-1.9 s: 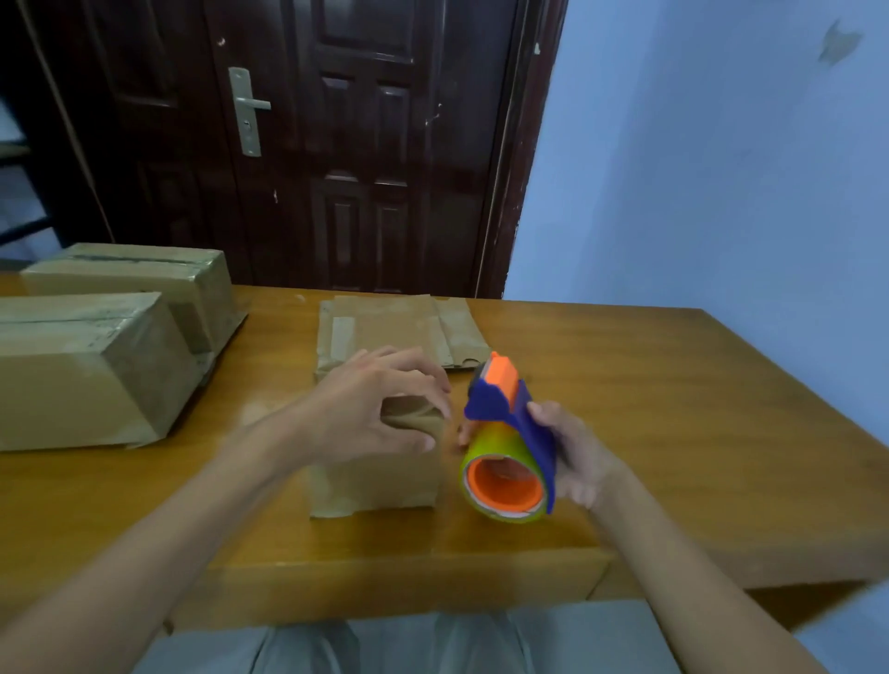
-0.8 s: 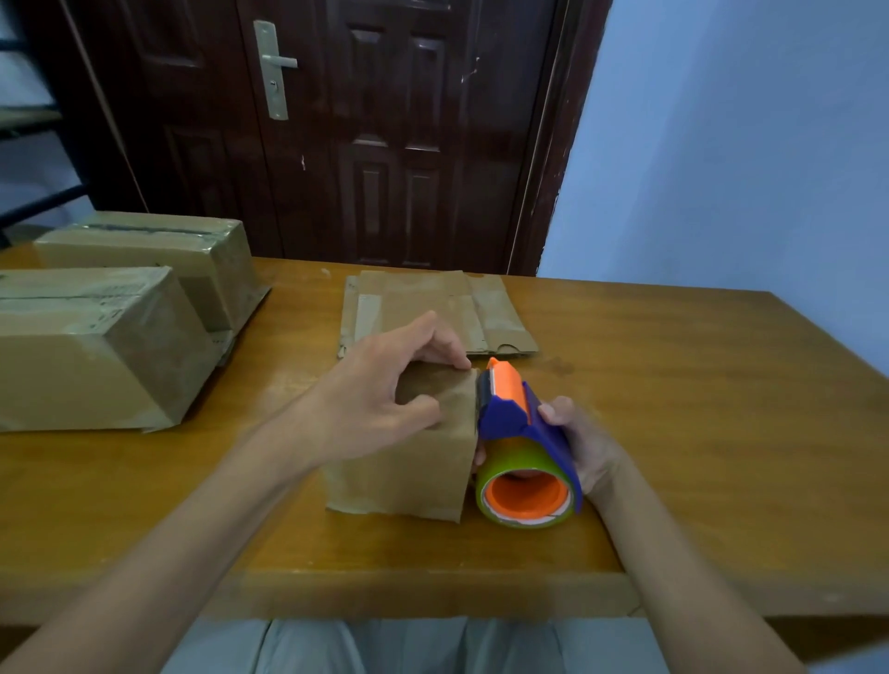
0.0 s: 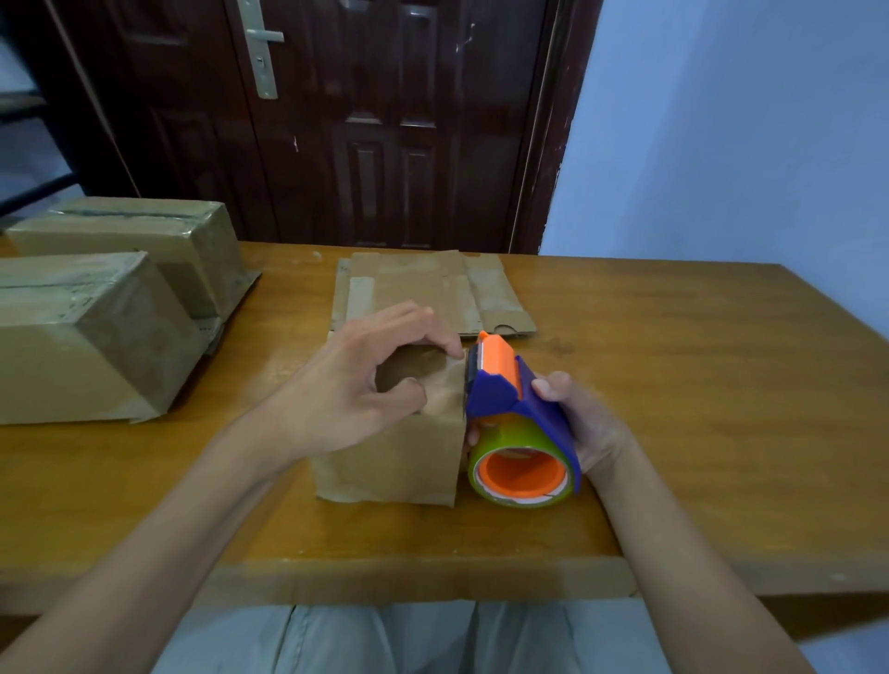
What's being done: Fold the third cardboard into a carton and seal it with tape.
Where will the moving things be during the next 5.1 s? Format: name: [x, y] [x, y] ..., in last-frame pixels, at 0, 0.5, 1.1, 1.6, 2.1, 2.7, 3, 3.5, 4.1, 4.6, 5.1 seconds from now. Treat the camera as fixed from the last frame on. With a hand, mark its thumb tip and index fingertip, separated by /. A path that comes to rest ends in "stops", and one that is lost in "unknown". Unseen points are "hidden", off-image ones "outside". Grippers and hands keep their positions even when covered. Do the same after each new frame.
small cardboard carton: [393, 428] [394, 428] [395, 429] [395, 428] [396, 429] [393, 428] [392, 426] [382, 426] [385, 430] [415, 422] [457, 435]
blue and orange tape dispenser: [520, 424] [524, 424] [529, 425] [511, 416] [527, 421] [530, 424] [528, 426] [520, 441] [546, 407] [547, 384] [527, 356]
left hand: [417, 383]/[458, 352] [428, 387]/[441, 394] [452, 441]/[452, 384] [455, 432]/[453, 382] [456, 431]/[455, 378] [472, 454]/[465, 371] [479, 462]/[500, 327] [460, 447]/[481, 338] [464, 444]/[453, 360] [430, 409]/[411, 307] [402, 432]/[389, 362]

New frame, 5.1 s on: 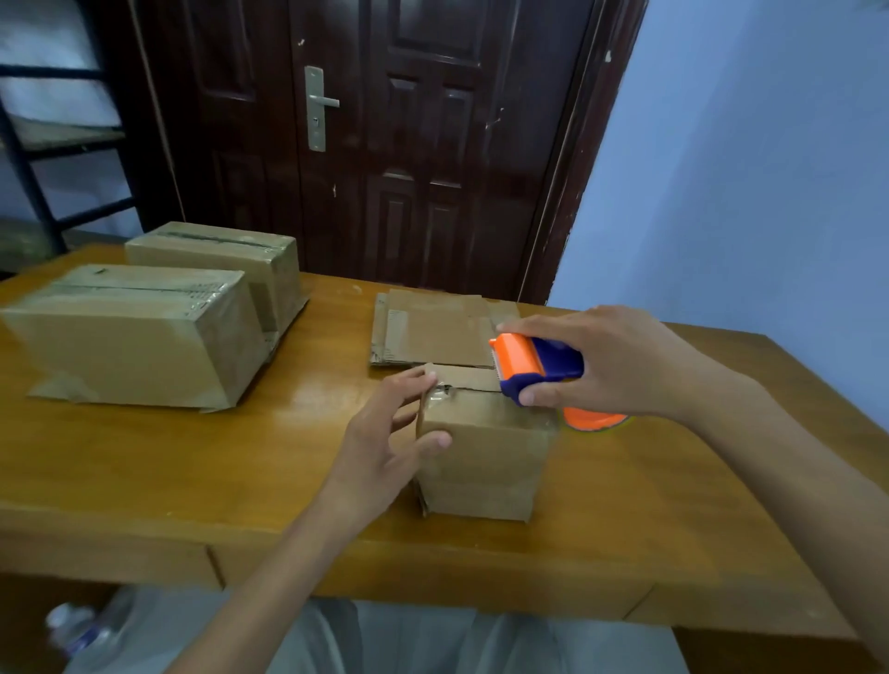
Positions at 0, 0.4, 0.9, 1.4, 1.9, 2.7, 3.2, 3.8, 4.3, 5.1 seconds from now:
blue and orange tape dispenser: [553, 375] [543, 335] [555, 338] [554, 359] [588, 374] [610, 388] [607, 398] [598, 407] [603, 409] [626, 447]
left hand: [452, 426]/[438, 375] [473, 324]/[483, 326] [496, 325]/[516, 328] [482, 349]/[489, 348] [415, 364]/[413, 365] [423, 372]/[425, 376] [429, 379]/[427, 386] [444, 382]/[450, 354] [504, 433]/[497, 381] [506, 436]/[510, 394]
right hand: [523, 393]/[501, 314] [519, 361]/[506, 273] [527, 362]/[519, 271] [530, 390]/[511, 296] [561, 390]/[529, 313] [587, 400]/[552, 338] [588, 409]/[555, 342] [576, 421]/[553, 349] [580, 424]/[558, 347] [604, 450]/[581, 380]

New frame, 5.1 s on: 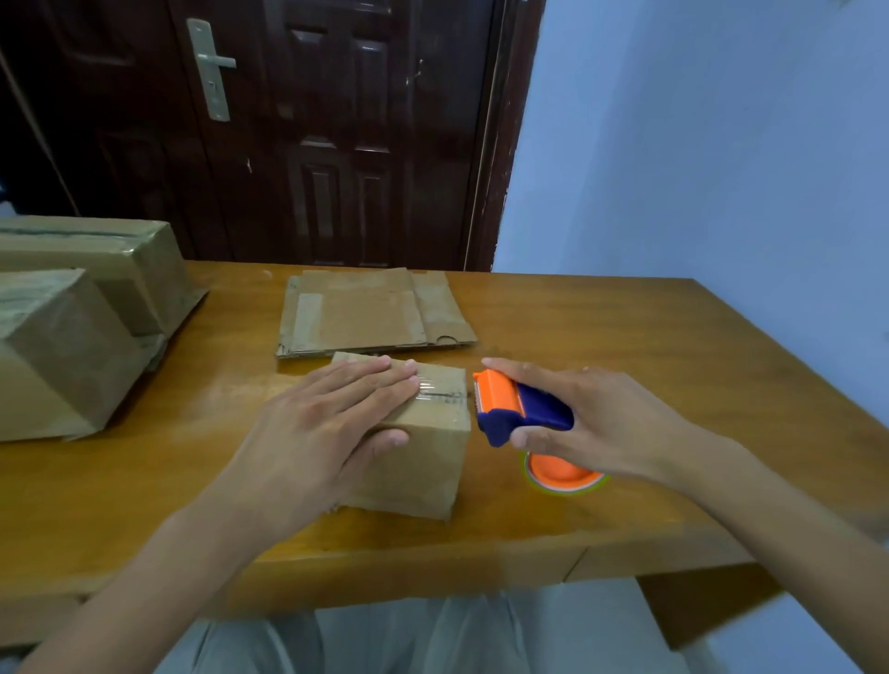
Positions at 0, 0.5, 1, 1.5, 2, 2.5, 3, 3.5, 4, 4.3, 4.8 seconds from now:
small cardboard carton: [406, 438] [403, 441] [405, 437] [399, 441] [394, 441] [378, 457] [374, 432] [379, 460] [373, 443] [371, 448] [391, 444]
blue and orange tape dispenser: [535, 422] [549, 430] [512, 426] [516, 415] [520, 454] stops
left hand: [404, 428]/[412, 379] [404, 434]/[412, 384] [404, 435]/[411, 381] [406, 439]/[406, 385] [403, 430]/[399, 383] [337, 376]/[353, 354] [354, 396]/[334, 346] [310, 413]/[307, 361] [369, 481]/[347, 415] [396, 458]/[375, 374] [422, 484]/[361, 362]
right hand: [511, 430]/[487, 354] [505, 439]/[484, 356] [482, 443]/[481, 371] [521, 395]/[532, 348] [434, 412]/[457, 368] [429, 380]/[466, 357] [408, 387]/[457, 330] [459, 423]/[457, 381] [379, 331]/[374, 345] [348, 353]/[334, 347] [416, 343]/[385, 357]

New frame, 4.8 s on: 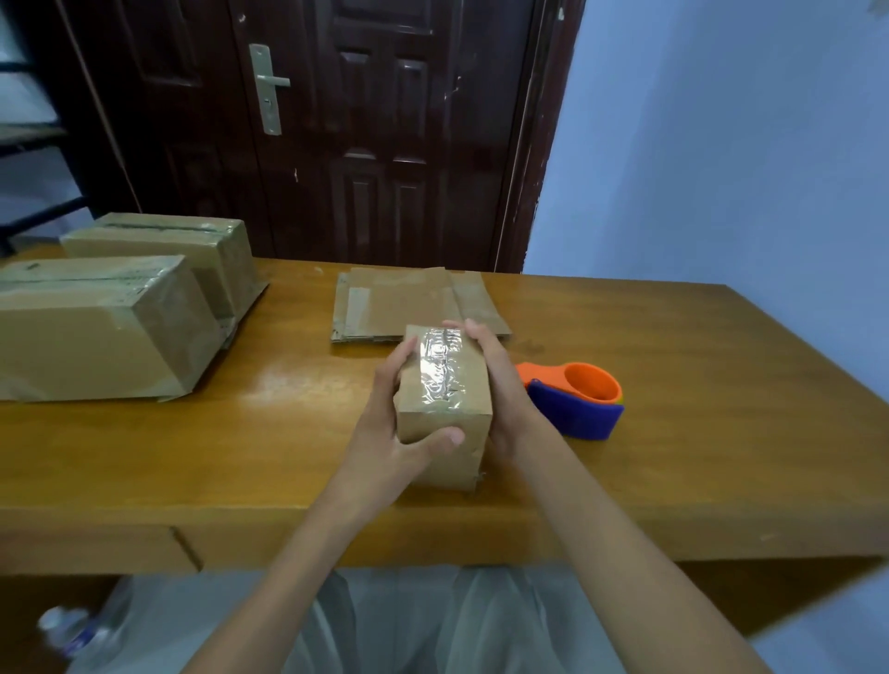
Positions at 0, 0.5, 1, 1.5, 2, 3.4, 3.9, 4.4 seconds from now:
blue and orange tape dispenser: [574, 397] [574, 397] [555, 389] [618, 336] [619, 321] [602, 358] [614, 376] [605, 360]
left hand: [472, 436]/[418, 335] [454, 431]/[401, 323] [473, 434]/[456, 361] [520, 329]/[515, 308] [512, 294]/[526, 316] [492, 330]/[506, 349] [429, 377]/[435, 392] [406, 378]/[413, 401]
right hand: [462, 324]/[433, 338] [483, 311]/[453, 318] [548, 406]/[553, 365] [630, 357]/[607, 312] [619, 349]/[589, 297] [610, 370]/[584, 324] [623, 379]/[583, 353] [607, 364]/[584, 352]

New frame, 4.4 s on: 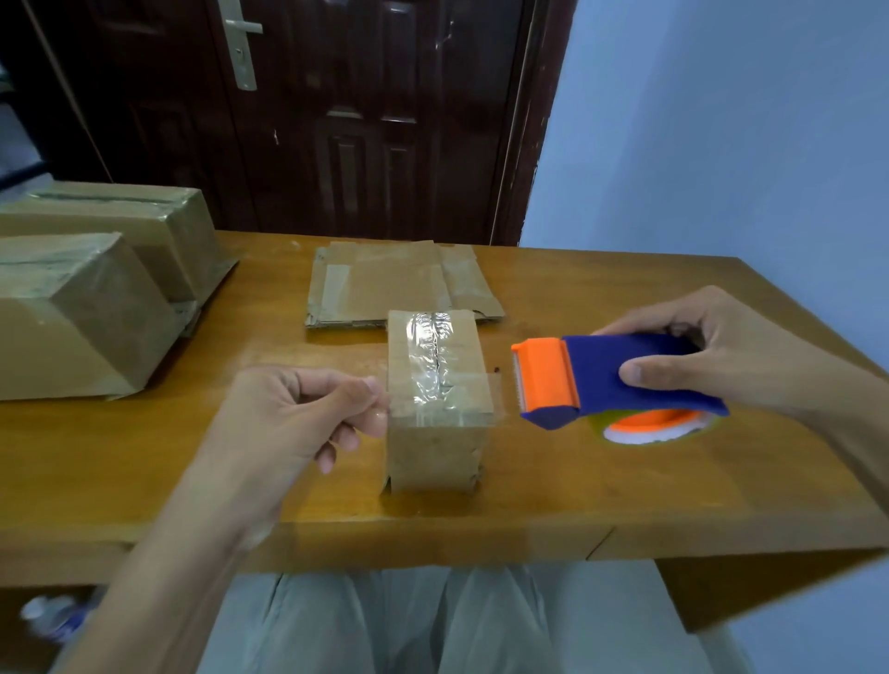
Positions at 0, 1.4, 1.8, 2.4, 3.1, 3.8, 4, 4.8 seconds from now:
small cardboard carton: [438, 400] [442, 391] [421, 389] [420, 394] [427, 390] [425, 390] [423, 391] [430, 403]
blue and orange tape dispenser: [618, 385] [560, 405] [534, 409] [532, 406] [547, 403] [538, 393] [527, 393] [560, 377]
left hand: [374, 385]/[383, 411] [391, 394]/[390, 405] [397, 417]/[369, 361] [399, 397]/[367, 356] [424, 383]/[444, 354] [424, 385]/[445, 356] [432, 392]/[446, 356] [440, 386]/[452, 358]
right hand: [615, 368]/[587, 352] [563, 373]/[539, 373] [541, 387]/[516, 380] [532, 372]/[511, 375] [541, 372]/[527, 372] [515, 371]/[519, 364] [487, 370]/[510, 347] [544, 382]/[562, 356]

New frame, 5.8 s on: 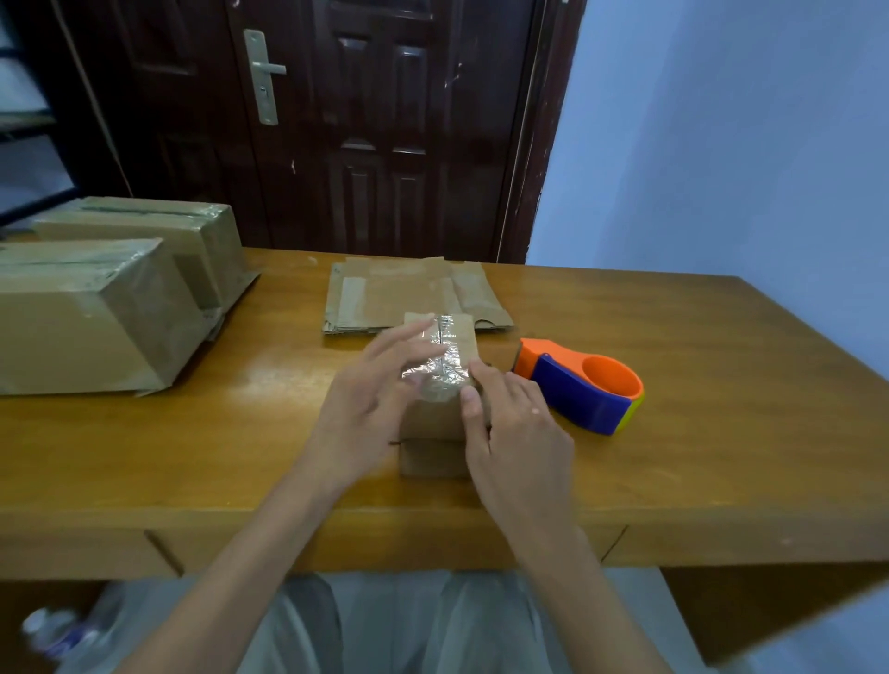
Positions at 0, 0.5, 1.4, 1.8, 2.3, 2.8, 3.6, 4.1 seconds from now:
small cardboard carton: [440, 391] [437, 391] [440, 392] [440, 393] [441, 391] [442, 392] [442, 398] [420, 408]
left hand: [417, 371]/[444, 351] [406, 388]/[425, 364] [414, 395]/[420, 373] [418, 396]/[422, 370] [423, 381]/[428, 365] [419, 374]/[411, 344] [387, 359]/[376, 331] [403, 421]/[362, 380]
right hand: [477, 386]/[476, 364] [494, 376]/[476, 358] [475, 385]/[470, 362] [459, 382]/[469, 363] [465, 375]/[470, 371] [483, 369]/[473, 357] [504, 326]/[497, 320] [472, 346]/[462, 320]

